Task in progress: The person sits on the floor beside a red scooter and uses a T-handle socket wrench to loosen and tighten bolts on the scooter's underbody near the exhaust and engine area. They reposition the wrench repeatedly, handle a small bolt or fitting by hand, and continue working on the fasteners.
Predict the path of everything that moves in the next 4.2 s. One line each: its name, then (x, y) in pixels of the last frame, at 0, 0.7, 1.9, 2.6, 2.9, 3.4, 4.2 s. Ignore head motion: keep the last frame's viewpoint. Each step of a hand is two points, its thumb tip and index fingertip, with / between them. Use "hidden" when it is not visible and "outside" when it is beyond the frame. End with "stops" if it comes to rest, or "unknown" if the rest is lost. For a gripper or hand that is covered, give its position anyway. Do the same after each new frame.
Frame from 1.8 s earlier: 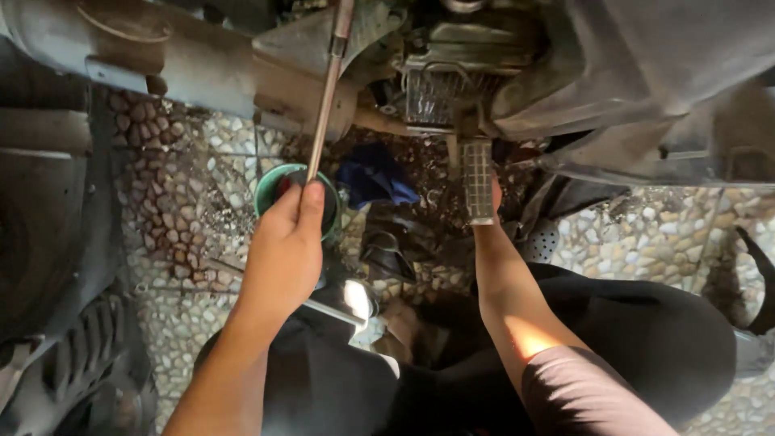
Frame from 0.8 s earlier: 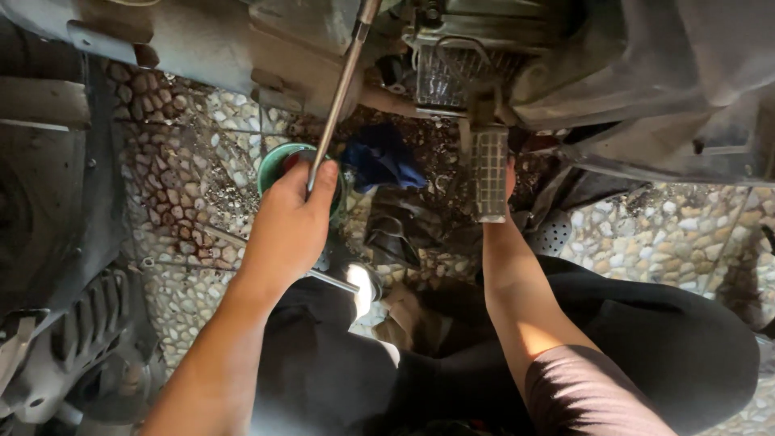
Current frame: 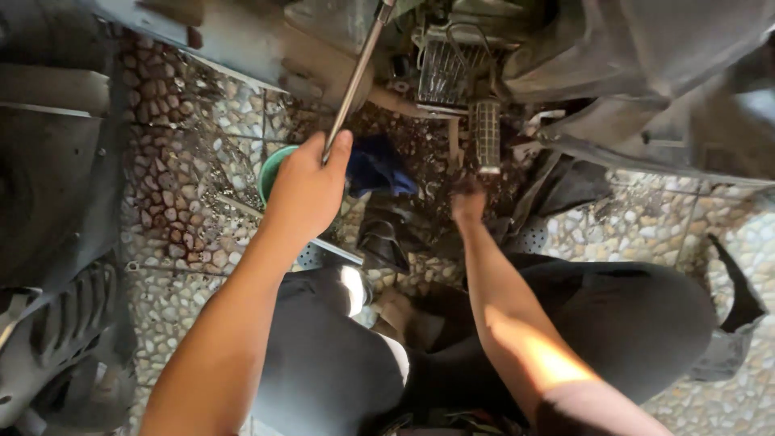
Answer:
T-handle socket wrench: (333, 136) (359, 176) (380, 191) (378, 183) (379, 182) (378, 190) (377, 180)
small thin metal wire piece: hidden (521, 230) (572, 240) (554, 226) (558, 205) (551, 259) (551, 220)
left hand: (346, 134)/(333, 161) (359, 180)/(355, 191) (388, 195)/(348, 189) (390, 192)/(341, 185) (392, 191)/(342, 184) (392, 197)/(342, 187) (392, 189)/(344, 184)
right hand: (460, 187)/(457, 187) (607, 193)/(621, 170) (614, 232)/(688, 228) (600, 215)/(604, 229) (599, 218)/(598, 229) (592, 276)/(643, 267) (579, 224)/(619, 225)

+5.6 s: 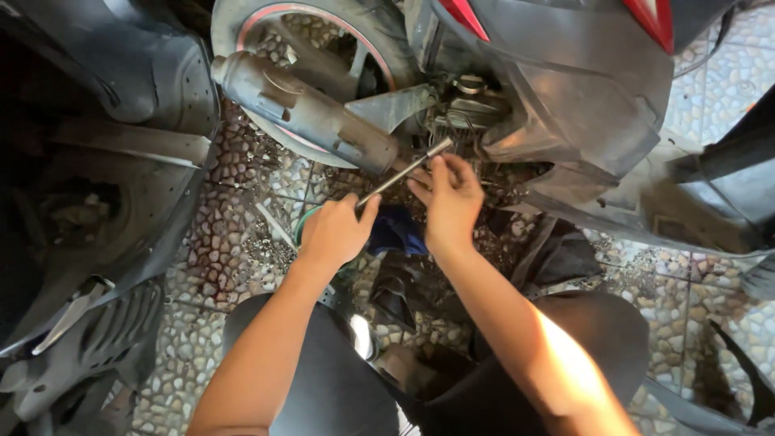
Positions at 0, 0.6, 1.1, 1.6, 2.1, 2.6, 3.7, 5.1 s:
T-handle socket wrench: (373, 194) (366, 181) (370, 186) (382, 186) (394, 192) (400, 199) (372, 218) (349, 229)
left hand: (379, 197)/(356, 212) (370, 183)/(349, 205) (371, 193)/(359, 192) (373, 208)/(367, 174) (394, 208)/(381, 178) (403, 215)/(389, 190) (374, 232)/(371, 227) (388, 249)/(395, 232)
right hand: (440, 160)/(438, 157) (417, 145)/(413, 143) (420, 141)/(412, 139) (420, 137)/(413, 136) (425, 137)/(416, 136) (425, 139)/(416, 136) (396, 160)/(395, 157) (412, 245)/(411, 230)

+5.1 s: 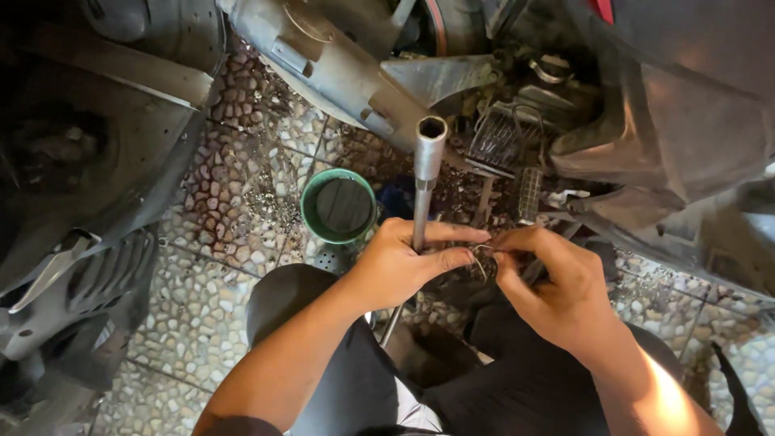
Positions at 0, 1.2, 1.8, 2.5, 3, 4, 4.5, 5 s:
T-handle socket wrench: (420, 224) (427, 233) (417, 220) (432, 237) (409, 225) (419, 236) (432, 243) (411, 230)
small thin metal wire piece: (481, 252) (478, 239) (471, 236) (480, 242) (477, 238) (484, 251) (483, 244) (472, 245)
left hand: (469, 259)/(478, 237) (476, 253)/(478, 232) (455, 237)/(454, 235) (473, 255)/(475, 226) (464, 246)/(468, 238) (471, 255)/(472, 243) (465, 247)/(466, 238) (456, 236)/(457, 230)
right hand: (502, 261)/(505, 244) (496, 242)/(489, 233) (496, 243)/(490, 231) (504, 246)/(499, 237) (496, 245)/(493, 235) (495, 257)/(494, 247) (499, 250)/(502, 238) (483, 260)/(483, 250)

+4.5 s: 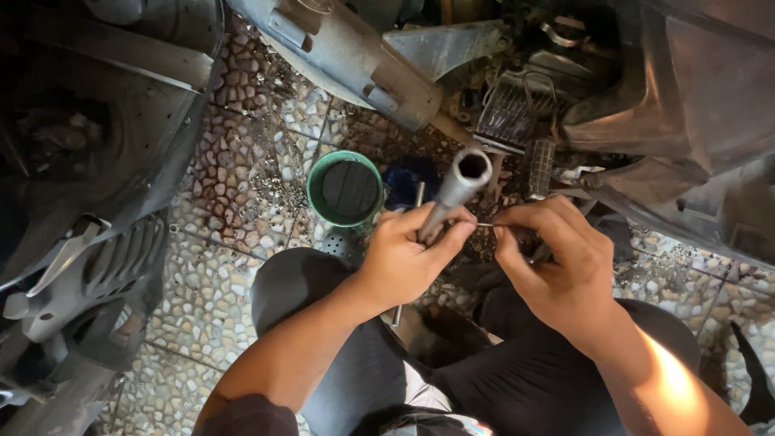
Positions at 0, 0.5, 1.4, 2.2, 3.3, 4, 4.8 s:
T-handle socket wrench: (431, 224) (409, 211) (416, 199) (418, 202) (475, 204) (466, 198) (402, 176)
small thin metal wire piece: (484, 224) (473, 226) (482, 233) (478, 229) (610, 132) (589, 138) hidden
left hand: (466, 228)/(467, 218) (456, 216)/(458, 211) (473, 237)/(453, 237) (471, 232)/(472, 226) (471, 213)/(473, 205) (466, 205)/(466, 192) (402, 184)/(401, 176)
right hand: (501, 230)/(505, 217) (485, 241)/(485, 230) (502, 230)/(492, 225) (480, 246)/(480, 228) (638, 133)/(637, 132) (606, 139)/(601, 131) (491, 112)/(490, 105)

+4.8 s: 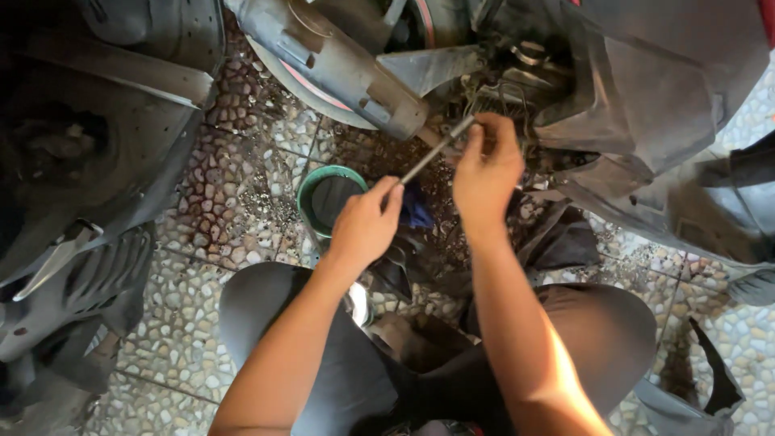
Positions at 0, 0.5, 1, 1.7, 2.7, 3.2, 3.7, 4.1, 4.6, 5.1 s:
T-handle socket wrench: (400, 183) (405, 169) (424, 166) (412, 150) (431, 156) (449, 172) (458, 175) stops
left hand: (400, 190)/(398, 184) (404, 174)/(405, 157) (425, 166)/(429, 165) (427, 137)/(436, 145) (453, 136)/(457, 156) (461, 143)/(474, 154) (471, 141)/(482, 141) (468, 139)/(481, 146) (503, 203)/(500, 231) (461, 210)/(455, 240)
right hand: (475, 125)/(473, 119) (473, 119)/(469, 113) (478, 109)/(473, 104) (489, 94)/(483, 94) (492, 90)/(479, 99) (469, 156)/(454, 151) (453, 258)/(423, 242) (442, 254)/(433, 260) (414, 257)/(417, 231) (416, 274)/(413, 252)

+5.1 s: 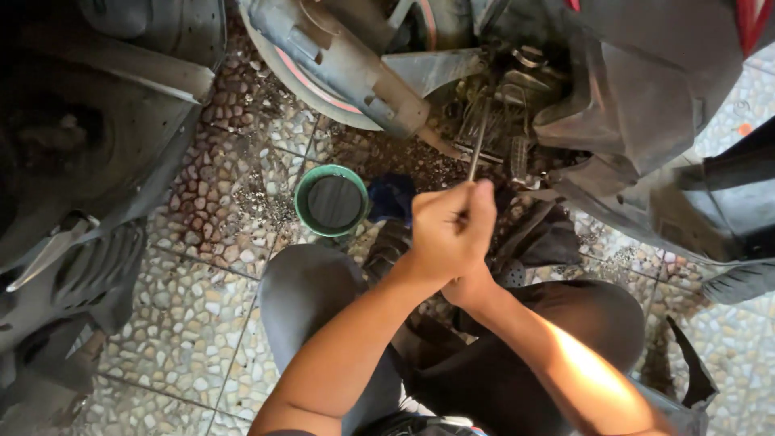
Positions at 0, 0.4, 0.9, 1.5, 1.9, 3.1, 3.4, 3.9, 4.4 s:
T-handle socket wrench: (475, 160) (472, 179) (477, 172) (483, 166) (485, 173) (474, 177) (481, 181) stops
left hand: (489, 187)/(481, 217) (366, 180)/(384, 215) (399, 187)/(420, 210) (419, 173)/(425, 180) (421, 205)/(429, 216) (488, 117)/(485, 136) (491, 116)/(490, 133) stops
right hand: (426, 262)/(423, 240) (431, 255)/(458, 273) (461, 267)/(477, 267) (513, 233)/(509, 259) (547, 226)/(520, 259) (509, 259)/(441, 250) (522, 279)/(458, 265) (522, 272)/(463, 265) (521, 245)/(478, 238)

